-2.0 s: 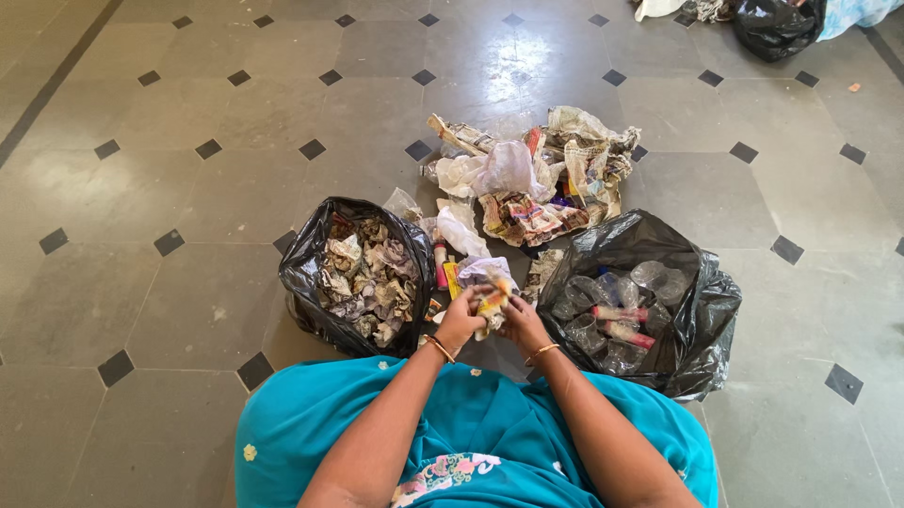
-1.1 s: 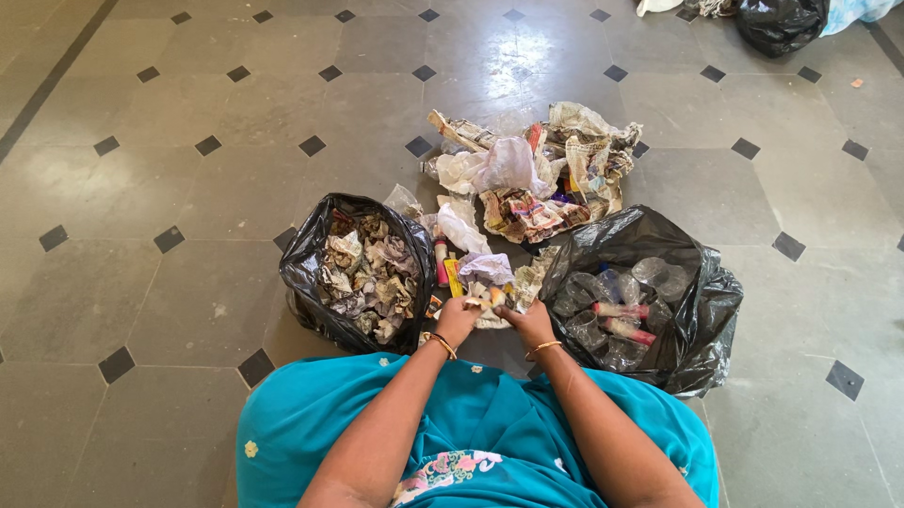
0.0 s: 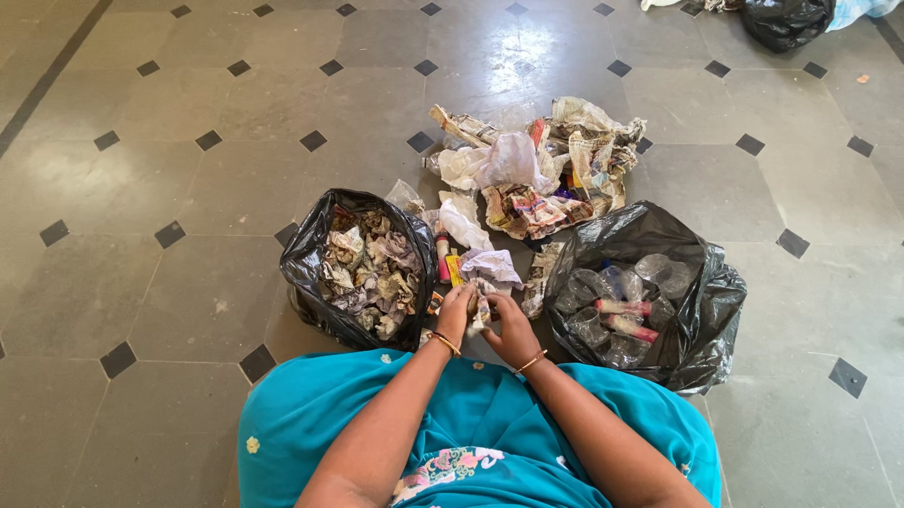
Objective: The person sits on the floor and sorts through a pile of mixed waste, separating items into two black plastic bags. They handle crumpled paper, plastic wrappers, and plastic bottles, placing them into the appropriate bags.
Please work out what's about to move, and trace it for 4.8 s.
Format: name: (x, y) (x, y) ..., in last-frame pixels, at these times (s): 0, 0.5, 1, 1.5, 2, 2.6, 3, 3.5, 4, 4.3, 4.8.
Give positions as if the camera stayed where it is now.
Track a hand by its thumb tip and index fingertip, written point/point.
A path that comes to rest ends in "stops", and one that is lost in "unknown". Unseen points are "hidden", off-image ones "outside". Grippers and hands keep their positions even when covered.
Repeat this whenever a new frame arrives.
crumpled newspaper scrap with orange print: (480, 309) (481, 300) (484, 304) (497, 307) (479, 305) (508, 301) (490, 300) (482, 303) (507, 305) (491, 305) (484, 307)
left hand: (470, 287)/(478, 289) (467, 298)/(473, 289) (476, 303)/(474, 293) (493, 316)/(499, 302) (474, 305)/(478, 298) (496, 306)/(506, 300) (489, 311)/(485, 295) (478, 302)/(478, 296) (499, 311)/(504, 310) (497, 312)/(494, 303) (484, 307)/(484, 298)
right hand: (481, 326)/(485, 298) (490, 312)/(495, 297) (488, 320)/(489, 304) (507, 309)/(506, 307) (488, 321)/(490, 312) (520, 302)/(519, 297) (506, 312)/(505, 304) (488, 317)/(488, 292) (520, 297)/(514, 286) (510, 304)/(504, 291) (493, 326)/(484, 302)

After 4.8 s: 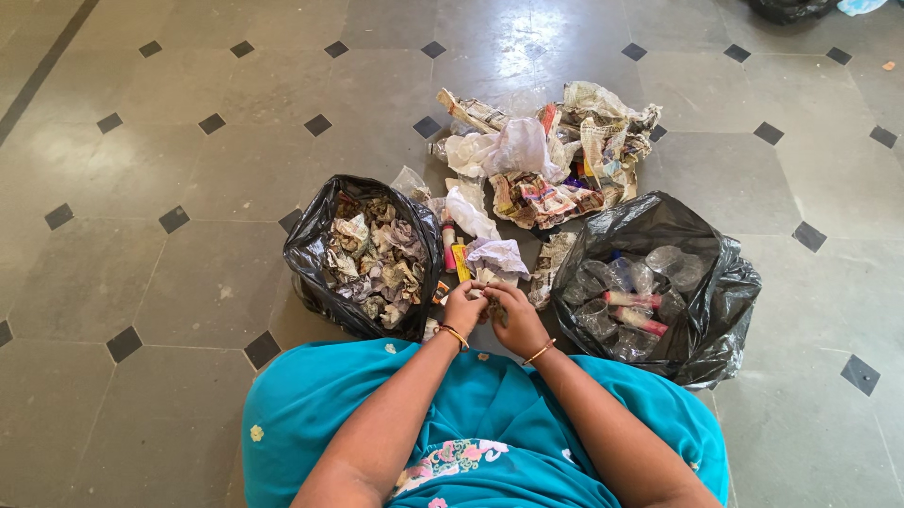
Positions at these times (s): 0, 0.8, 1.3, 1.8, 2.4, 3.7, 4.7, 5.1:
crumpled newspaper scrap with orange print: (487, 298) (498, 297) (490, 294) (498, 294) (498, 291) (373, 214) stops
crumpled lavender-white paper: (496, 254) (496, 254) (496, 254) (496, 254) (496, 254) (496, 254) (488, 261) (487, 278)
left hand: (488, 298)/(487, 289) (497, 303)/(493, 292) (488, 300)/(488, 297) (491, 294)/(489, 293) (488, 286)/(488, 292) (486, 275)/(488, 279) (482, 281)/(482, 269) (477, 280)/(483, 266)
right hand: (497, 317)/(487, 294) (510, 301)/(501, 289) (497, 305)/(491, 292) (500, 299)/(499, 293) (509, 283)/(502, 280) (513, 305)/(512, 285) (505, 288)/(509, 269) (492, 285)/(492, 275)

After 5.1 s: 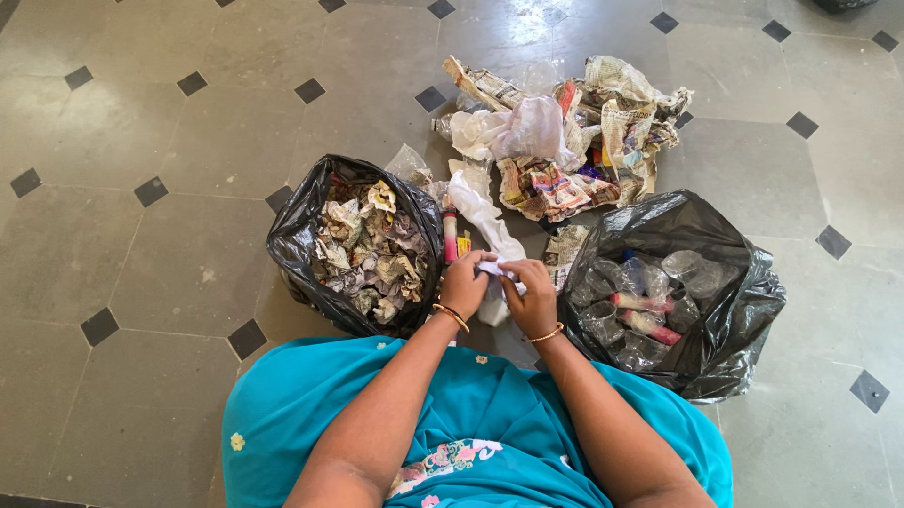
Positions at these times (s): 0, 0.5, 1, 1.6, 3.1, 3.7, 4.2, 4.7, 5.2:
crumpled lavender-white paper: (497, 270) (482, 254) (481, 244) (488, 247) (501, 282) (495, 273) (503, 275) (492, 271) (496, 275)
left hand: (486, 270)/(493, 256) (455, 247)/(464, 246) (461, 252)/(467, 245) (482, 255)/(479, 245) (501, 281)/(496, 272) (491, 271)/(494, 265) (500, 275)/(495, 265) (485, 270)/(478, 264) (489, 276)/(487, 264)
right hand: (503, 277)/(503, 267) (496, 281)/(510, 260) (516, 267)/(519, 272) (496, 284)/(520, 247) (508, 273)/(506, 273) (502, 283)/(506, 262) (513, 277)/(510, 267) stops

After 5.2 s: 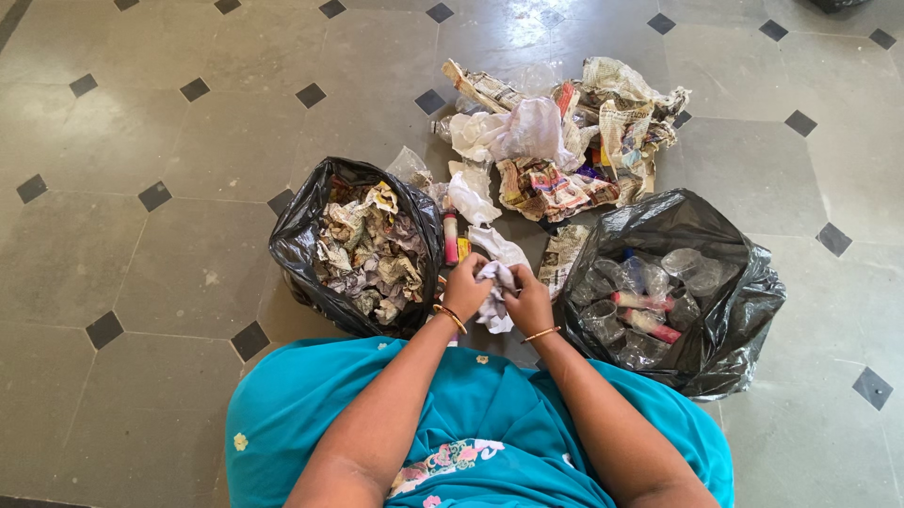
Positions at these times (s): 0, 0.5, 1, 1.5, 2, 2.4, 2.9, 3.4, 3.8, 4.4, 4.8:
left hand: (489, 277)/(488, 265) (505, 285)/(508, 267) (498, 274)/(489, 266) (494, 288)/(501, 271) (487, 276)/(493, 269) (502, 287)/(502, 275) (486, 280)/(489, 280) (498, 281)/(501, 277) (495, 282)/(488, 279) (489, 272)/(493, 273) (509, 284)/(497, 284)

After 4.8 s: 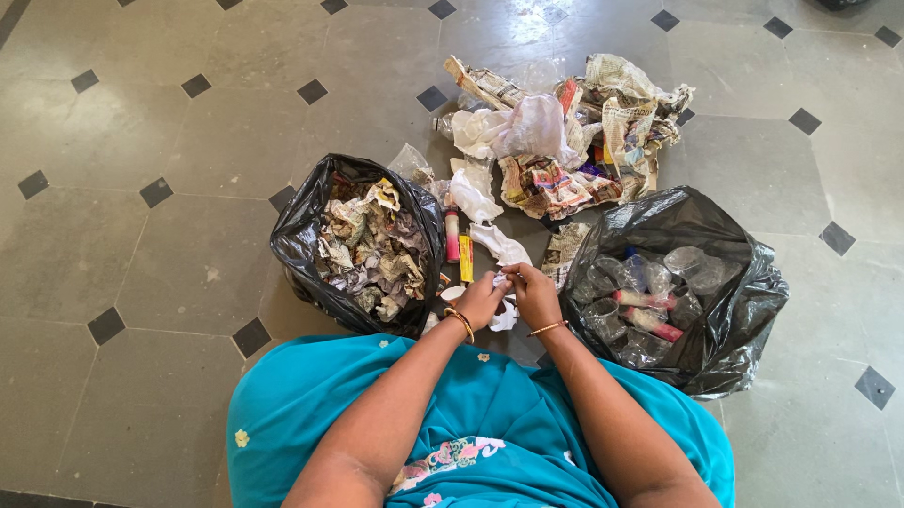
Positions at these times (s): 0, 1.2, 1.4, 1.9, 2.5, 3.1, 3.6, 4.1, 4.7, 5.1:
crumpled lavender-white paper: (501, 279) (495, 284) (496, 282) (496, 282) (420, 220) (385, 312) stops
newspaper piece with yellow and red patch: (562, 251) (562, 251) (562, 251) (562, 251) (562, 251) (571, 250) (578, 265) (555, 268) (512, 266) (489, 284)
left hand: (509, 282)/(497, 283) (493, 270)/(487, 283) (493, 269)/(487, 285) (491, 264)/(487, 282) (414, 231)/(434, 232) (438, 255)/(447, 253) (479, 294)/(486, 297) (504, 304)/(510, 308) (482, 266)/(480, 270) (479, 271)/(483, 264)
right hand: (513, 275)/(507, 268) (494, 291)/(506, 284) (495, 288)/(507, 288) (494, 286)/(507, 287) (520, 291)/(522, 287) (555, 292)/(562, 275) (558, 319)/(563, 293) (558, 284)/(560, 278) (558, 285)/(553, 273) (531, 283)/(525, 277)

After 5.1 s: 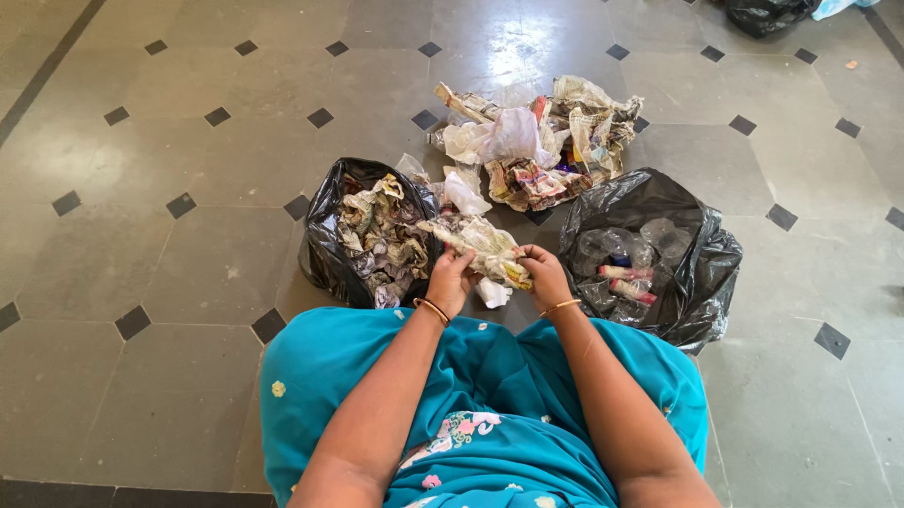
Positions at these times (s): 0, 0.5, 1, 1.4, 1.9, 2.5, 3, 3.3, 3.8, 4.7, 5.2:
newspaper piece with yellow and red patch: (480, 247) (482, 237) (498, 238) (496, 226) (509, 216) (496, 217) (503, 227) (500, 231) (493, 238) (497, 240) (489, 240)
left hand: (470, 249)/(473, 244) (478, 265)/(482, 239) (468, 257)/(473, 238) (452, 235)/(465, 219) (472, 241)/(470, 234) (485, 240)/(494, 238) (492, 247)/(487, 222) (493, 248)/(493, 229) (484, 254)/(486, 250) (489, 253)/(488, 248) (481, 256)/(480, 248)
right hand: (518, 257)/(512, 252) (505, 264)/(499, 247) (520, 254)/(520, 238) (534, 234)/(528, 212) (538, 224)/(540, 215) (493, 247)/(506, 216) (505, 246)/(504, 236) (507, 250)/(504, 240) (495, 258)/(495, 240) (508, 253)/(504, 243) (493, 264)/(490, 251)

